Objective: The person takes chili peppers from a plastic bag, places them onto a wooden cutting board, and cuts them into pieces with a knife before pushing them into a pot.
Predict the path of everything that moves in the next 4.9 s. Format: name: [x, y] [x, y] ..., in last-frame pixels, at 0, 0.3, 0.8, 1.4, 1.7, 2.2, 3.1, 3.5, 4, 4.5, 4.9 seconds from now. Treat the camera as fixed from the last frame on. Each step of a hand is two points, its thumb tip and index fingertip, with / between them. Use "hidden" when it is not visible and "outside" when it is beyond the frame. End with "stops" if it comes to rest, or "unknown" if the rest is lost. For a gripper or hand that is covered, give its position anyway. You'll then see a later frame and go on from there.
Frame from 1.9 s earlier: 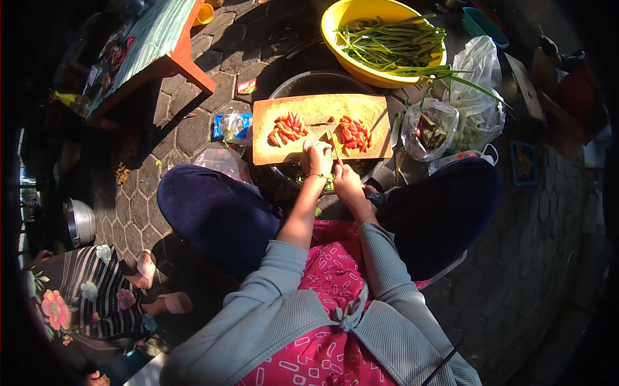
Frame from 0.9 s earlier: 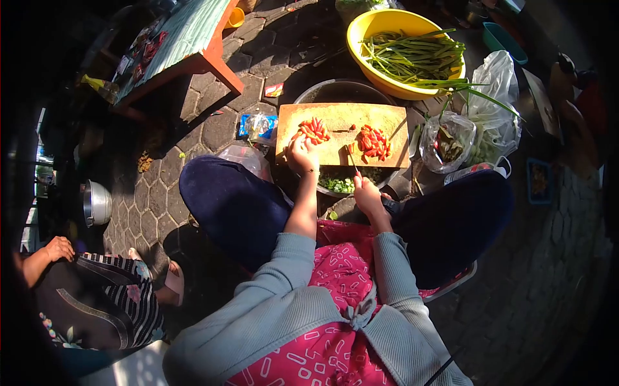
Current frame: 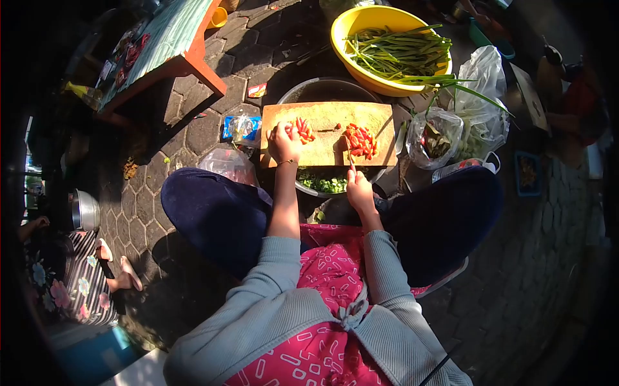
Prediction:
small kitchen knife: [350, 159] [352, 161] [348, 162] [342, 159] [343, 172] [336, 163] [352, 163] [351, 167] [343, 158] [349, 174] [343, 170]
red chili pepper: [289, 128] [336, 147] [337, 148] [337, 152] [339, 152] hidden hidden hidden hidden hidden hidden
red chili pepper: hidden [281, 147] [281, 147] [281, 147] [281, 147] [278, 140] [334, 148] [340, 154] stops
left hand: [294, 130]/[290, 129] [339, 149]/[336, 150] [336, 152]/[337, 152] [337, 153]/[337, 154] [336, 153]/[337, 153] [286, 138]/[283, 135] [337, 146]/[333, 148] [337, 155]/[336, 154] stops
right hand: [349, 172]/[352, 179] [351, 172]/[355, 179] [348, 173]/[353, 177] [342, 172]/[347, 178] [343, 185]/[348, 189] [339, 179]/[344, 186] [351, 174]/[353, 180] [349, 175]/[354, 181] [343, 173]/[348, 178] [347, 185]/[353, 191] [342, 182]/[348, 186]

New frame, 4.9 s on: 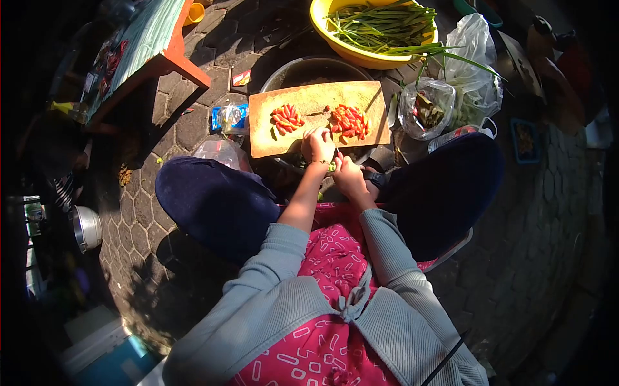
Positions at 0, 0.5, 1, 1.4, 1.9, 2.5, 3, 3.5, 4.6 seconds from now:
green chili pepper: [274, 133] [274, 133] [270, 135] [318, 128] [324, 134] [326, 133] [325, 135] [326, 133] hidden
left hand: [327, 133]/[327, 134] [316, 129]/[315, 125] [277, 133]/[272, 129] [320, 126]/[316, 129] [323, 137]/[323, 134] [324, 136]/[323, 135] [322, 137]/[322, 135] [321, 135]/[322, 135] [329, 126]/[324, 127]

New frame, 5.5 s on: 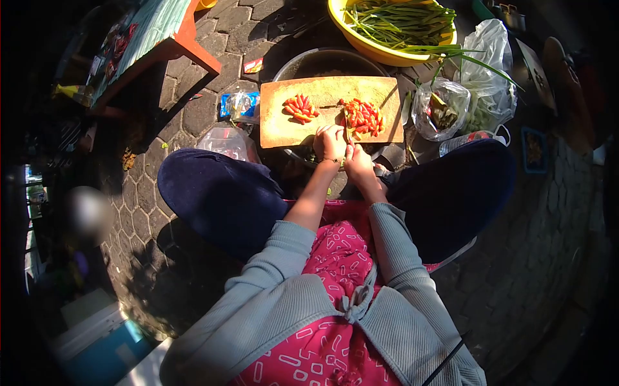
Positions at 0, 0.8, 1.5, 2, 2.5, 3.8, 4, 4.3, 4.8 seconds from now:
small kitchen knife: [346, 131] [344, 137] [346, 149] [341, 139] [352, 137] [343, 146] [350, 143] [340, 137] [335, 136]
red chili pepper: hidden hidden hidden hidden [316, 114] [336, 128] [333, 127] hidden hidden
left hand: [340, 131]/[340, 130] [337, 132]/[338, 129] [336, 129]/[337, 129] [302, 113]/[297, 115] [320, 114]/[316, 112] [336, 127]/[336, 126] [334, 126]/[331, 123] [316, 117]/[306, 105] [292, 104]/[309, 102]
right hand: [348, 146]/[352, 151] [347, 150]/[352, 155] [349, 162]/[353, 166] [345, 155]/[350, 161] [352, 149]/[355, 157] [345, 157]/[350, 162] [351, 159]/[356, 165] [345, 153]/[350, 158] [338, 148]/[343, 152]

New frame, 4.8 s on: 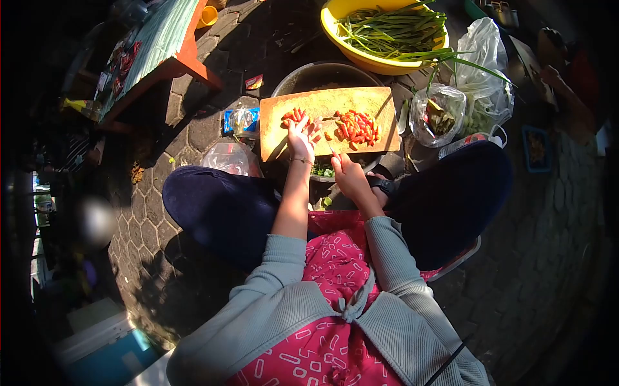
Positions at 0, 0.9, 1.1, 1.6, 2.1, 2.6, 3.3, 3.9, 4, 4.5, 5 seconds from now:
small kitchen knife: [331, 148] [332, 148] [341, 148] [348, 152] [342, 153] [338, 157] [338, 148] [339, 147] [342, 146] [344, 149] [337, 142]
red chili pepper: hidden [288, 131] [293, 133] [331, 139] [330, 140] [333, 138] hidden hidden hidden hidden hidden
red chili pepper: hidden hidden hidden hidden hidden hidden hidden hidden [296, 125] [331, 139] [333, 143]
left hand: [288, 119]/[306, 116] [294, 129]/[290, 127] [298, 134]/[295, 133] [333, 138]/[331, 137] [332, 141]/[332, 139] [330, 139]/[331, 140] [295, 124]/[290, 123] [299, 122]/[297, 124] [298, 123]/[296, 125] [334, 140]/[331, 138] [333, 141]/[332, 140]
right hand: [334, 160]/[339, 164] [340, 164]/[346, 169] [344, 162]/[350, 168] [348, 160]/[354, 165] [343, 161]/[349, 167] [339, 169]/[344, 174] [340, 164]/[345, 171] [344, 163]/[349, 169] [346, 162]/[350, 168] [346, 161]/[352, 166] [340, 159]/[345, 164]

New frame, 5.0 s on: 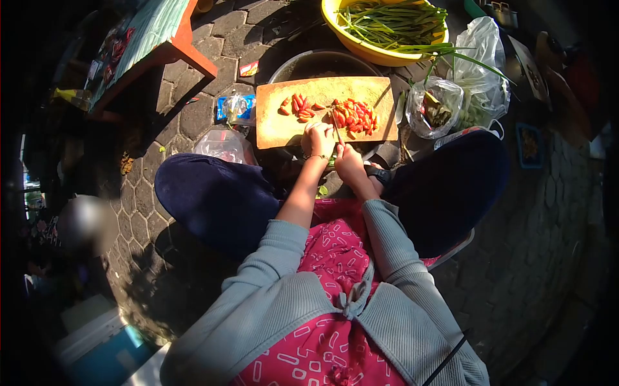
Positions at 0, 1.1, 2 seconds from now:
left hand: [331, 128]/[330, 128] [329, 129]/[329, 129] [318, 107]/[322, 105]

